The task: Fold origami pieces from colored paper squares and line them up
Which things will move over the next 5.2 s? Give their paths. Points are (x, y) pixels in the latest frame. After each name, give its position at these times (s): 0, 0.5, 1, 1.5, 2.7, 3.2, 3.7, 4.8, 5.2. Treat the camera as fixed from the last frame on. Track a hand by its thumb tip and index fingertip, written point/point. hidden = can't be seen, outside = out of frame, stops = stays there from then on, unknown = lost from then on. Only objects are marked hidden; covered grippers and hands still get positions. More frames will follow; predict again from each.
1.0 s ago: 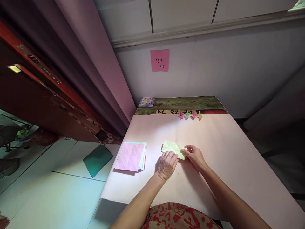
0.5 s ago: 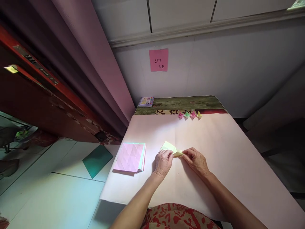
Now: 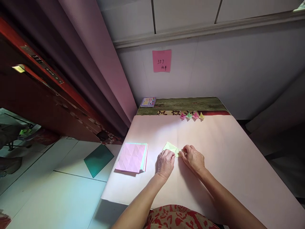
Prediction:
light yellow-green origami paper: (171, 149) (173, 145) (175, 148) (180, 156) (185, 158) (185, 160) (178, 150) (180, 151) (184, 153)
left hand: (173, 155)/(174, 157) (169, 153)/(169, 153) (175, 150)/(174, 153) (178, 153)/(176, 152) (181, 155)/(179, 157) (180, 157)/(178, 160) (175, 151)/(173, 153) (177, 152)/(180, 157) (182, 158)/(183, 164)
right hand: (182, 152)/(184, 152) (179, 149)/(183, 154) (180, 152)/(178, 155) (183, 150)/(183, 152) (182, 153)/(180, 147) (189, 145)/(189, 148) (192, 152)/(186, 149) (181, 168)/(180, 156) (182, 164)/(181, 161)

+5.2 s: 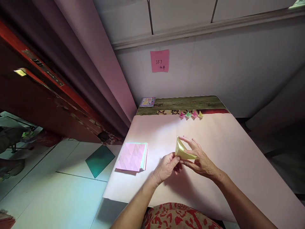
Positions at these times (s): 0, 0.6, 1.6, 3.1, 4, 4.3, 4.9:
light yellow-green origami paper: (183, 151) (178, 154) (177, 151) (175, 155) (173, 156) stops
left hand: (180, 156)/(182, 162) (182, 164)/(187, 174) (175, 150)/(173, 150) (180, 167)/(178, 163) (169, 159)/(171, 158) (168, 156)/(169, 157) (169, 157)/(172, 155)
right hand: (181, 162)/(180, 160) (181, 156)/(182, 144) (180, 151)/(179, 148) (182, 154)/(184, 158) (180, 157)/(179, 156) (180, 155)/(180, 156) (177, 153)/(180, 151)

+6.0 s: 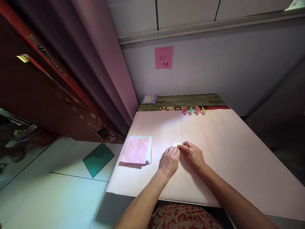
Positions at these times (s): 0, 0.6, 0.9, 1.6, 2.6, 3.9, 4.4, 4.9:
light yellow-green origami paper: (177, 145) (176, 145) (179, 150) (180, 151) (180, 157) hidden hidden (178, 141)
right hand: (182, 148)/(178, 147) (183, 147)/(178, 145) (184, 147)/(185, 145) (183, 148)/(184, 149) (186, 156)/(186, 155) (179, 154)/(181, 151) (178, 156)/(181, 156) (182, 140)/(183, 142)

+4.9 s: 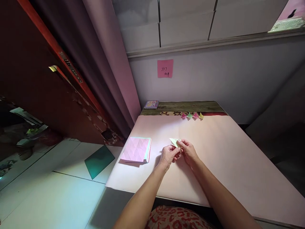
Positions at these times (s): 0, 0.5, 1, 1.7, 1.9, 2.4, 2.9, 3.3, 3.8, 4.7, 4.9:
light yellow-green origami paper: (174, 142) (182, 143) (178, 142) (175, 142) (175, 143) (176, 145) (178, 147) stops
left hand: (181, 147)/(179, 151) (178, 142)/(175, 142) (177, 142)/(175, 143) (177, 144)/(174, 143) (177, 145)/(174, 143) (177, 148)/(177, 148) (180, 151)/(178, 146) (182, 153)/(181, 146) (181, 153)/(182, 154) (181, 151)/(182, 152) (180, 150)/(181, 152)
right hand: (178, 141)/(179, 144) (184, 141)/(182, 142) (183, 140)/(178, 145) (180, 145)/(179, 143) (180, 145)/(180, 144) (179, 146)/(178, 147) (181, 147)/(180, 151) (181, 148)/(182, 152) (182, 150)/(183, 153) (182, 147)/(185, 153) (182, 146)/(185, 153)

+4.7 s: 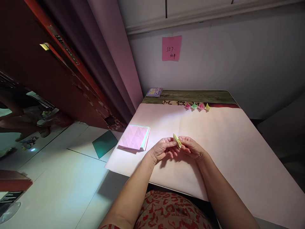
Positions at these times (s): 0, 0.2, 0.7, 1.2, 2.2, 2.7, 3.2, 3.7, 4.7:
light yellow-green origami paper: (177, 141) (176, 141) (175, 142) (175, 142) (175, 140) (173, 139) (174, 138) (172, 137) (174, 140)
left hand: (177, 143)/(179, 144) (176, 143)/(178, 144) (175, 143)/(177, 145) (176, 142)/(176, 145) (180, 147)/(179, 146) (178, 146)/(174, 138) (174, 137)/(173, 142) (178, 141)/(174, 143) (174, 135)/(173, 137)
right hand: (179, 139)/(181, 146) (179, 139)/(181, 146) (178, 139)/(180, 146) (177, 140)/(179, 144) (178, 138)/(181, 144) (175, 140)/(178, 141) (175, 139)/(175, 135) (175, 138)/(177, 141) (181, 139)/(178, 138)

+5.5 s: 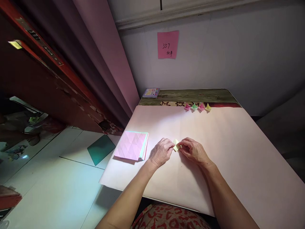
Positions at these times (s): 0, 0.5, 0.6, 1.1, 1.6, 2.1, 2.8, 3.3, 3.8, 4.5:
left hand: (172, 148)/(176, 148) (175, 149)/(175, 148) (175, 148)/(175, 147) (173, 142)/(174, 142) (172, 142)/(173, 143) (169, 146)/(173, 143) (172, 151)/(174, 148) (175, 148)/(176, 148) (172, 146)/(175, 147) (172, 144)/(174, 146)
right hand: (182, 148)/(178, 147) (180, 145)/(179, 146) (180, 145)/(179, 146) (180, 142)/(181, 145) (179, 142)/(181, 144) (180, 143)/(180, 143) (180, 150)/(180, 148) (179, 147)/(179, 149) (181, 144)/(178, 144) (178, 145)/(178, 146)

